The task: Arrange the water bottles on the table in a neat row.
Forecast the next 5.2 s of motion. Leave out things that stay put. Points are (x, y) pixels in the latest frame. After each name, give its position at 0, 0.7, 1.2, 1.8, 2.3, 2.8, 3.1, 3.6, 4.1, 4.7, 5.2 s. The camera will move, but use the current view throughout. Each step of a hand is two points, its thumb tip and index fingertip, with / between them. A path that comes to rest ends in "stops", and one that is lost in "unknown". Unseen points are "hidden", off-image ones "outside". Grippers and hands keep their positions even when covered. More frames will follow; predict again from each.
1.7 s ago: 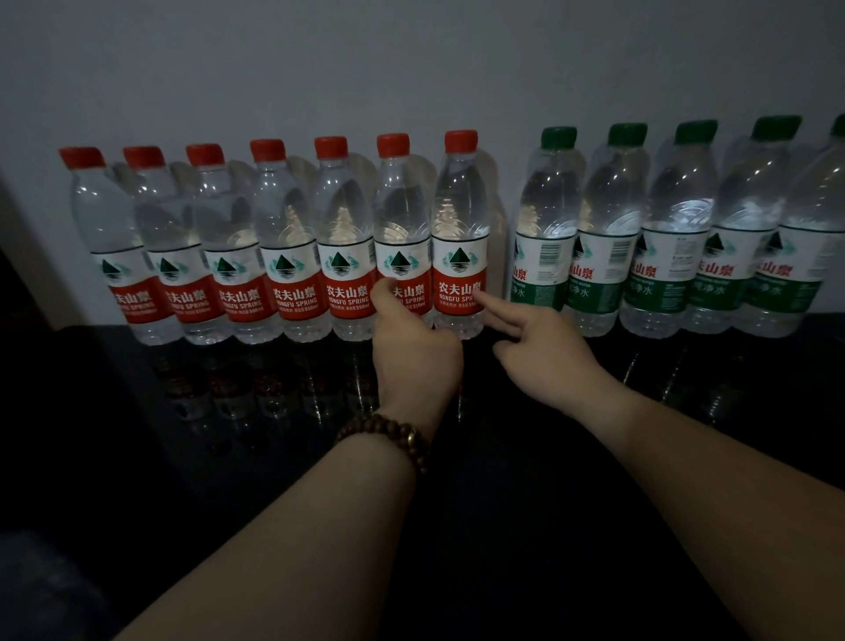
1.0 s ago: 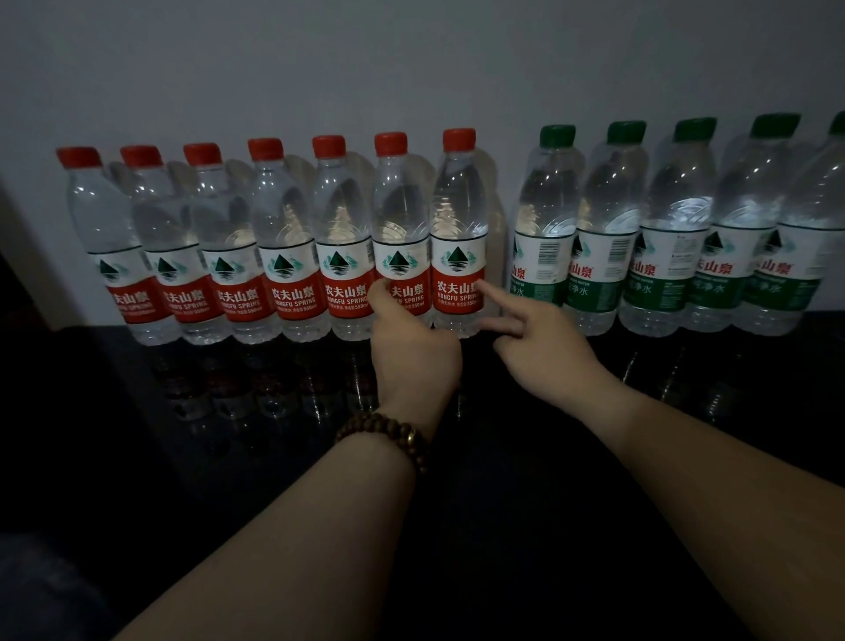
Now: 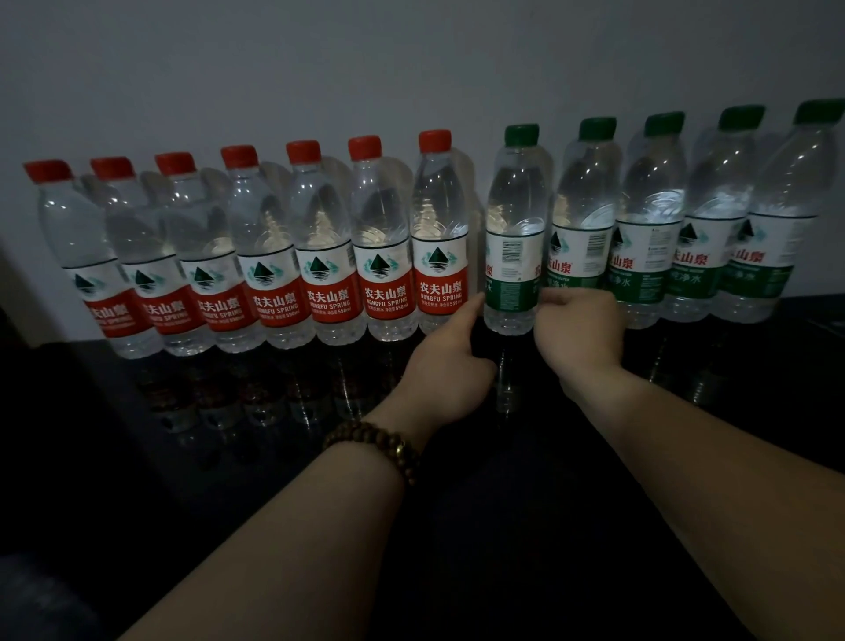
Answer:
green-capped water bottle: (582, 225) (582, 225) (582, 225) (582, 225) (582, 225) (582, 225) (582, 225) (582, 225) (584, 225) (562, 228) (559, 227)
left hand: (487, 368)/(482, 286) (481, 367)/(473, 289) (482, 366)/(474, 295) (482, 364)/(476, 294) (484, 366)/(475, 296) (474, 350)/(461, 300) (478, 353)/(462, 297) (477, 354)/(467, 304) (509, 370)/(498, 309) (501, 375)/(496, 300) (501, 374)/(495, 295)
right hand: (547, 312)/(531, 290) (529, 316)/(517, 293) (492, 315)/(498, 305) (506, 309)/(524, 298) (506, 309)/(519, 292) (507, 311)/(517, 299) (504, 310)/(519, 298) (533, 314)/(525, 296) (590, 310)/(602, 285) (549, 299)/(563, 275) (545, 290)/(556, 281)

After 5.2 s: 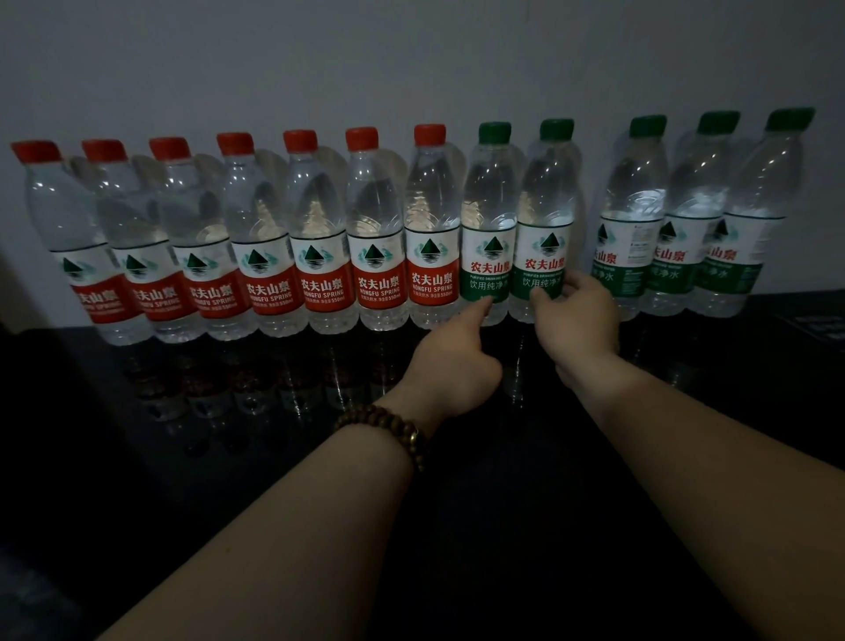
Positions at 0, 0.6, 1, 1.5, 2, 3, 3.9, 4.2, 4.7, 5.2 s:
green-capped water bottle: (630, 219) (630, 219) (630, 221) (632, 223) (632, 225) (624, 223) (620, 223) (621, 223) (603, 223) (602, 222)
left hand: (488, 364)/(484, 288) (487, 362)/(483, 290) (490, 359)/(494, 295) (605, 346)/(621, 330) (589, 331)/(591, 297) (599, 342)/(591, 280) (593, 339)/(588, 284) (593, 335)/(587, 287) (579, 316)/(572, 295) (579, 316)/(574, 297)
right hand: (531, 285)/(542, 276) (553, 296)/(571, 275) (626, 297)/(656, 280) (656, 323)/(663, 307) (645, 306)/(640, 297) (636, 316)/(623, 280) (637, 320)/(625, 284) (638, 321)/(615, 289) (635, 329)/(604, 277) (630, 331)/(599, 280)

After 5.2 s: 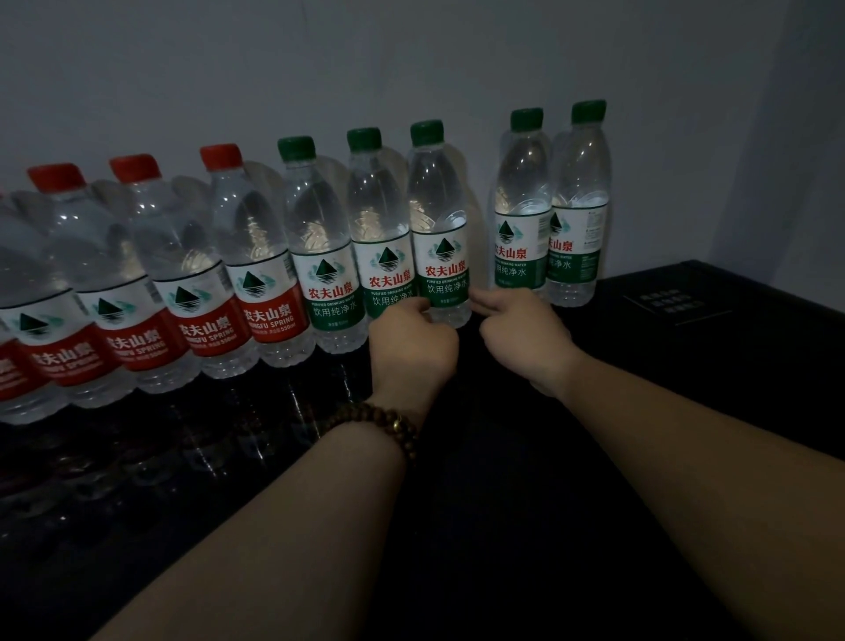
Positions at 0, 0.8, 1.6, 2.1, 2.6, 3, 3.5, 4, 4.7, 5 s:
green-capped water bottle: (523, 210) (523, 210) (508, 216) (506, 215) (507, 216) (495, 218) stops
green-capped water bottle: (580, 205) (580, 205) (580, 205) (580, 205) (580, 205) (580, 205) (579, 205) (562, 206) (548, 209) (549, 209)
left hand: (430, 326)/(434, 304) (424, 328)/(428, 302) (471, 358)/(480, 292) (478, 356)/(503, 293) (477, 327)/(493, 288) (474, 319)/(482, 285) (490, 330)/(514, 299) (497, 329)/(512, 282) (488, 322)/(503, 289) (490, 316)/(501, 292)
right hand: (487, 333)/(459, 283) (496, 322)/(473, 286) (509, 291)/(515, 271) (518, 302)/(502, 293) (538, 304)/(522, 281) (533, 307)/(502, 288) (573, 284)/(590, 262) (552, 286)/(572, 266) (562, 284)/(564, 271) (563, 286)/(553, 278)

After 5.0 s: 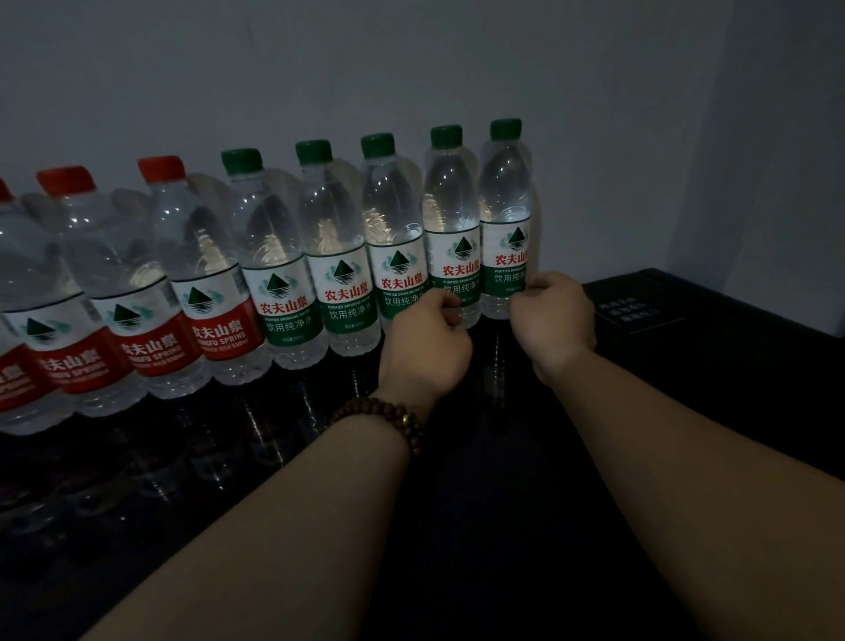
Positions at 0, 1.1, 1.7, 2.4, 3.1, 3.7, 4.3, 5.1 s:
left hand: (450, 328)/(461, 303) (411, 299)/(404, 330) (279, 380)/(254, 408) (239, 385)/(224, 423) (84, 391)/(49, 298) (3, 411)/outside outside outside
right hand: (521, 297)/(512, 289) (469, 298)/(484, 306) (330, 346)/(357, 355) (315, 358)/(327, 363) (227, 378)/(181, 281) (182, 381)/(128, 289) (151, 391)/(43, 324) outside

